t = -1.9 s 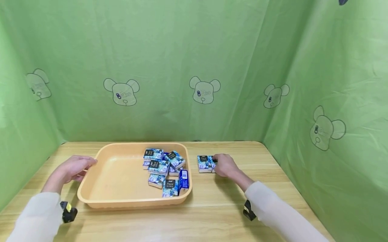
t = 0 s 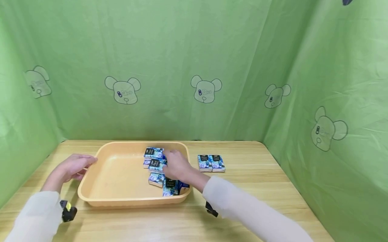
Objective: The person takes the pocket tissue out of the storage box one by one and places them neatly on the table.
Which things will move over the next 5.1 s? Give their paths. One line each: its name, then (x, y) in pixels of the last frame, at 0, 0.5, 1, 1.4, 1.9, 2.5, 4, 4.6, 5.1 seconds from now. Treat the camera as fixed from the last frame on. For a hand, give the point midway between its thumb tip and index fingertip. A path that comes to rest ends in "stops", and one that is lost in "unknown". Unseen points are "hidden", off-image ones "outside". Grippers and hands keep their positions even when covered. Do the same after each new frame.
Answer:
floral blue tissue pack with black label: (158, 166) (155, 166) (155, 168) (156, 169) (156, 169) (156, 170) (166, 160) (182, 144) (207, 143)
right hand: (174, 158) (168, 165) (168, 168) (170, 170) (170, 169) (169, 170) (175, 158) (192, 145) (215, 143)

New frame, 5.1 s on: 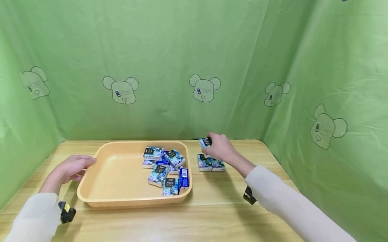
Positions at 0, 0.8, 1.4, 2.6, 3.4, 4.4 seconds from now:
floral blue tissue pack with black label: (206, 143) (225, 154) (226, 157) (226, 160) stops
right hand: (214, 142) (234, 150) (235, 154) (234, 156) (233, 156) (232, 150)

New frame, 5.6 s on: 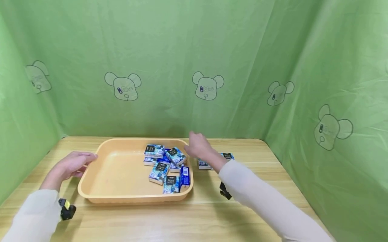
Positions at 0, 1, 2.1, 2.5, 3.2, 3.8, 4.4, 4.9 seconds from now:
floral blue tissue pack with black label: (176, 156) (171, 154) (171, 157) (170, 154) (174, 151) (175, 151) (179, 148) (189, 142)
right hand: (198, 140) (180, 156) (183, 157) (181, 156) (184, 150) (187, 151) (192, 145) (203, 137)

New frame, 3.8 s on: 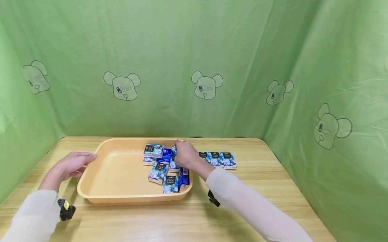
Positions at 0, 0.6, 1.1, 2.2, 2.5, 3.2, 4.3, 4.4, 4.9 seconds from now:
floral blue tissue pack with black label: (175, 151) (178, 148) (189, 142) (227, 145) (235, 150) (243, 159) stops
right hand: (187, 150) (191, 145) (202, 137) (240, 141) (249, 145) (256, 155) (254, 157) stops

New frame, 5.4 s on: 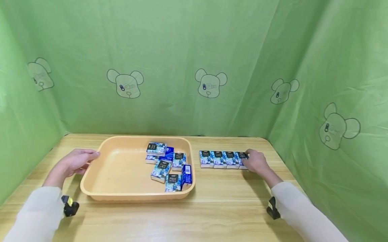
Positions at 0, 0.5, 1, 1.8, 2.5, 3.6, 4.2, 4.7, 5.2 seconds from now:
dark blue tissue pack: (187, 174) (187, 174) (187, 174) (187, 174) (187, 174) (185, 175) (184, 176) (184, 175) (187, 165)
right hand: (253, 156) (253, 156) (253, 156) (252, 150) (222, 147) (191, 165) (192, 174) (193, 175) (196, 164)

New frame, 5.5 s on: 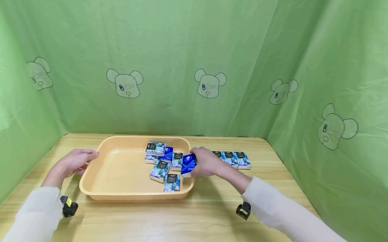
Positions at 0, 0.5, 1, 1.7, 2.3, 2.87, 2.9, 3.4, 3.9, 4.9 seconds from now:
dark blue tissue pack: (189, 164) (192, 163) (207, 155) (235, 148) (256, 151) (260, 160) (260, 160) (259, 163) (258, 163) (254, 160)
right hand: (200, 164) (204, 164) (220, 155) (248, 145) (268, 148) (272, 156) (272, 156) (272, 158) (274, 162) (269, 159)

